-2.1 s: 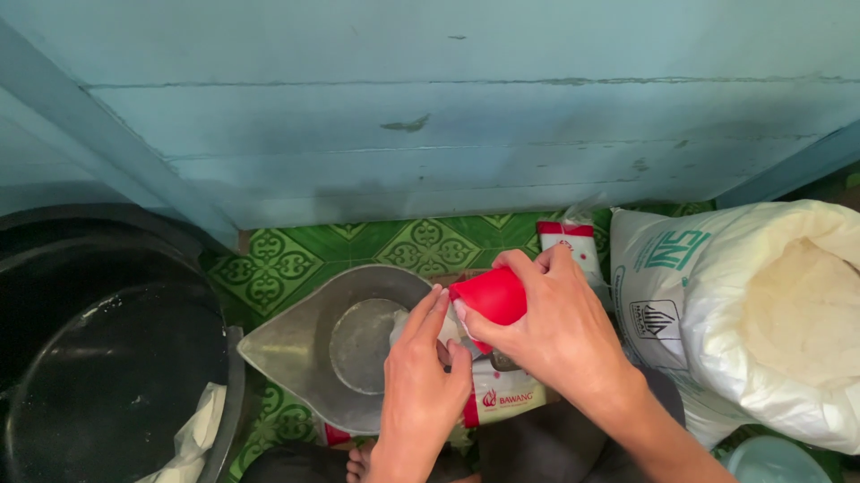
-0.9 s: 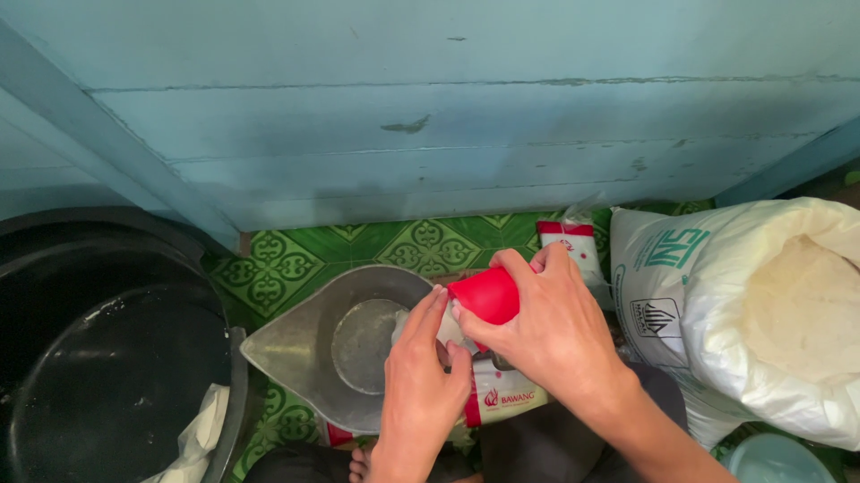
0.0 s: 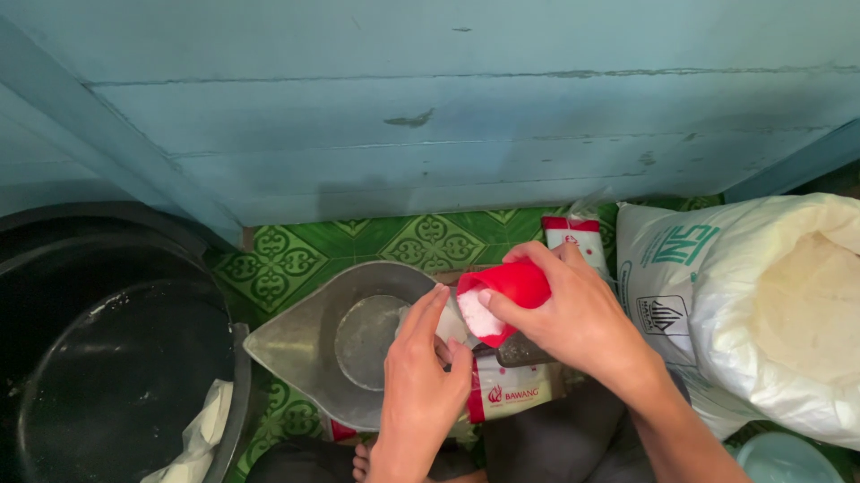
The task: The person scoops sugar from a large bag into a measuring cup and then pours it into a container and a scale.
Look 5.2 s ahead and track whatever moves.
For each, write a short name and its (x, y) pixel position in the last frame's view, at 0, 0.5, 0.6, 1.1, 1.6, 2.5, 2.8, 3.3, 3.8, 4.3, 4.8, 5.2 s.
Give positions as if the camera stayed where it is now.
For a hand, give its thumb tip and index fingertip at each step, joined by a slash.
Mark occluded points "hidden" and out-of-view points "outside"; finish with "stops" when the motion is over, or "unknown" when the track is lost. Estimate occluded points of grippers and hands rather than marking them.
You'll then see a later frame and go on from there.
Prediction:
red plastic measuring cup: (503, 297) (518, 300) (522, 298) (500, 299) (492, 302) (486, 303) stops
left hand: (453, 351)/(447, 296) (451, 348)/(446, 296) (451, 349)/(446, 296) (459, 358)/(451, 298) (461, 358)/(452, 296) (456, 362)/(446, 300) (459, 364)/(443, 293) (457, 362)/(445, 291) (459, 360)/(454, 319) (459, 356)/(451, 299) stops
right hand: (487, 305)/(514, 260) (529, 290)/(531, 263) (528, 291)/(534, 261) (475, 314)/(512, 264) (472, 321)/(504, 269) (465, 320)/(502, 269) (461, 317)/(503, 271) stops

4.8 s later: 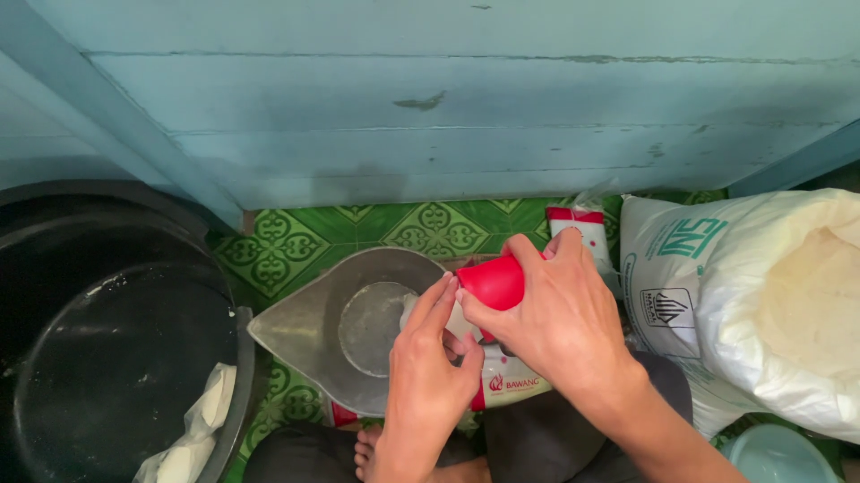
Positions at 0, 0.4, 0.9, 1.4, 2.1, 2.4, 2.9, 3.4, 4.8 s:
red plastic measuring cup: (496, 284) (495, 286) (494, 286) (494, 285) (491, 286) (491, 286) (493, 287) (534, 284) (491, 290)
right hand: (471, 299)/(516, 259) (470, 301)/(516, 260) (469, 302)/(513, 261) (467, 301)/(514, 262) (463, 302)/(513, 265) (462, 302)/(514, 266) (468, 303)/(516, 263) (515, 287)/(547, 249) (460, 314)/(509, 268)

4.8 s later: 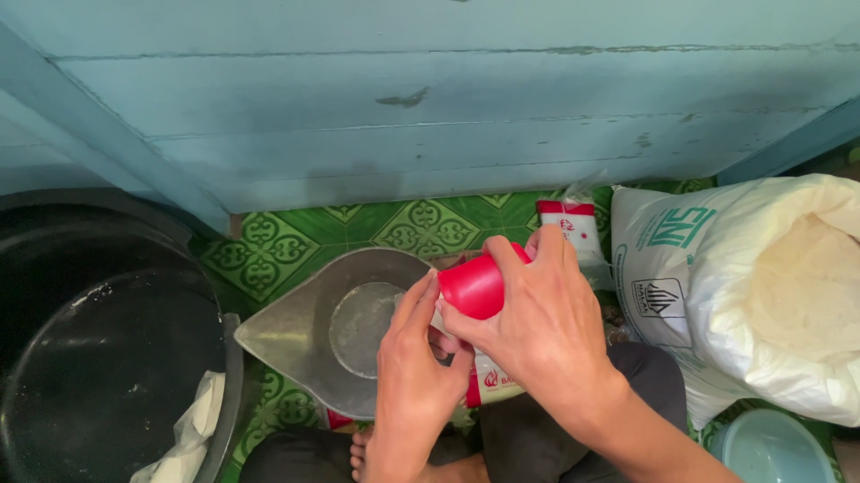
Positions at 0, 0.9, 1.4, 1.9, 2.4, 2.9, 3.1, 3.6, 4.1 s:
red plastic measuring cup: (477, 286) (473, 287) (471, 286) (508, 281) (478, 286) stops
right hand: (447, 311)/(494, 263) (444, 316)/(492, 266) (443, 311)/(494, 266) (476, 299)/(518, 246) (454, 313)/(492, 254) (445, 315)/(489, 252) stops

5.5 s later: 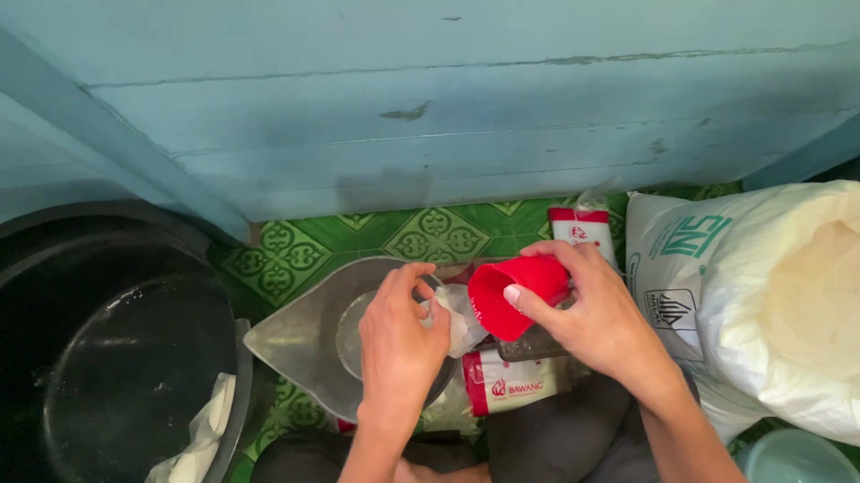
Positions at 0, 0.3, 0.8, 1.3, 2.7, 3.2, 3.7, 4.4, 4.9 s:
red plastic measuring cup: (515, 293) (514, 292) (529, 297) (732, 311) (794, 297) (812, 295) (806, 297) (806, 297) (794, 295)
small clear plastic bag of sugar: (454, 321) (452, 319) (447, 320) (396, 307) stops
left hand: (437, 312)/(431, 272) (436, 311)/(435, 272) (438, 315)/(427, 276) (542, 461)/(531, 452) unknown
right hand: (518, 296)/(533, 254) (518, 296)/(531, 255) (551, 291)/(547, 261) (770, 316)/(764, 281) (856, 261)/(850, 285) outside/(854, 263) outside/(845, 254) (857, 260)/(851, 253) (838, 262)/(836, 265)

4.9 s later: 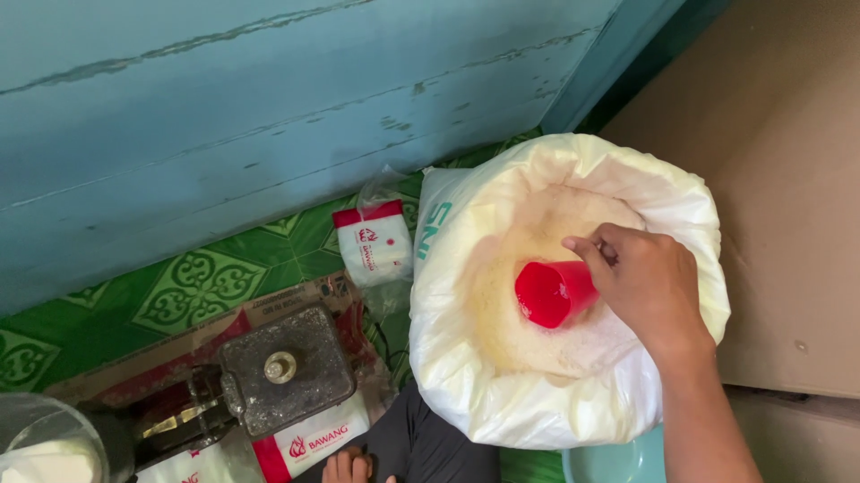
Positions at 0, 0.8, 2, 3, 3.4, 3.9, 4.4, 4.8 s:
red plastic measuring cup: (555, 293) (557, 291) (571, 282) (576, 262) (559, 247) (550, 272) (564, 274) (561, 279)
right hand: (585, 245)/(590, 247) (555, 270)/(578, 262) (558, 308)/(583, 253) (551, 292)/(582, 232) (543, 283)/(566, 224) (546, 296)/(556, 244) (579, 281)/(576, 242) (579, 282)/(572, 247)

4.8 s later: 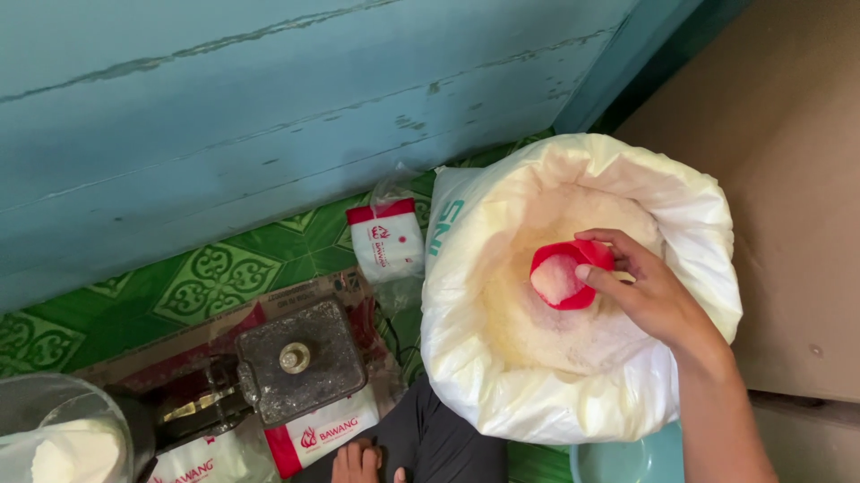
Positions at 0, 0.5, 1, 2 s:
red plastic measuring cup: (570, 274) (564, 283) (562, 286) (154, 455)
left hand: (404, 461)/(381, 457) (404, 461)/(383, 462) (405, 464)/(385, 464) outside/(381, 474)
right hand: (587, 276)/(580, 242) (578, 275)/(572, 257) (586, 270)/(570, 257) (146, 448)/(178, 389)

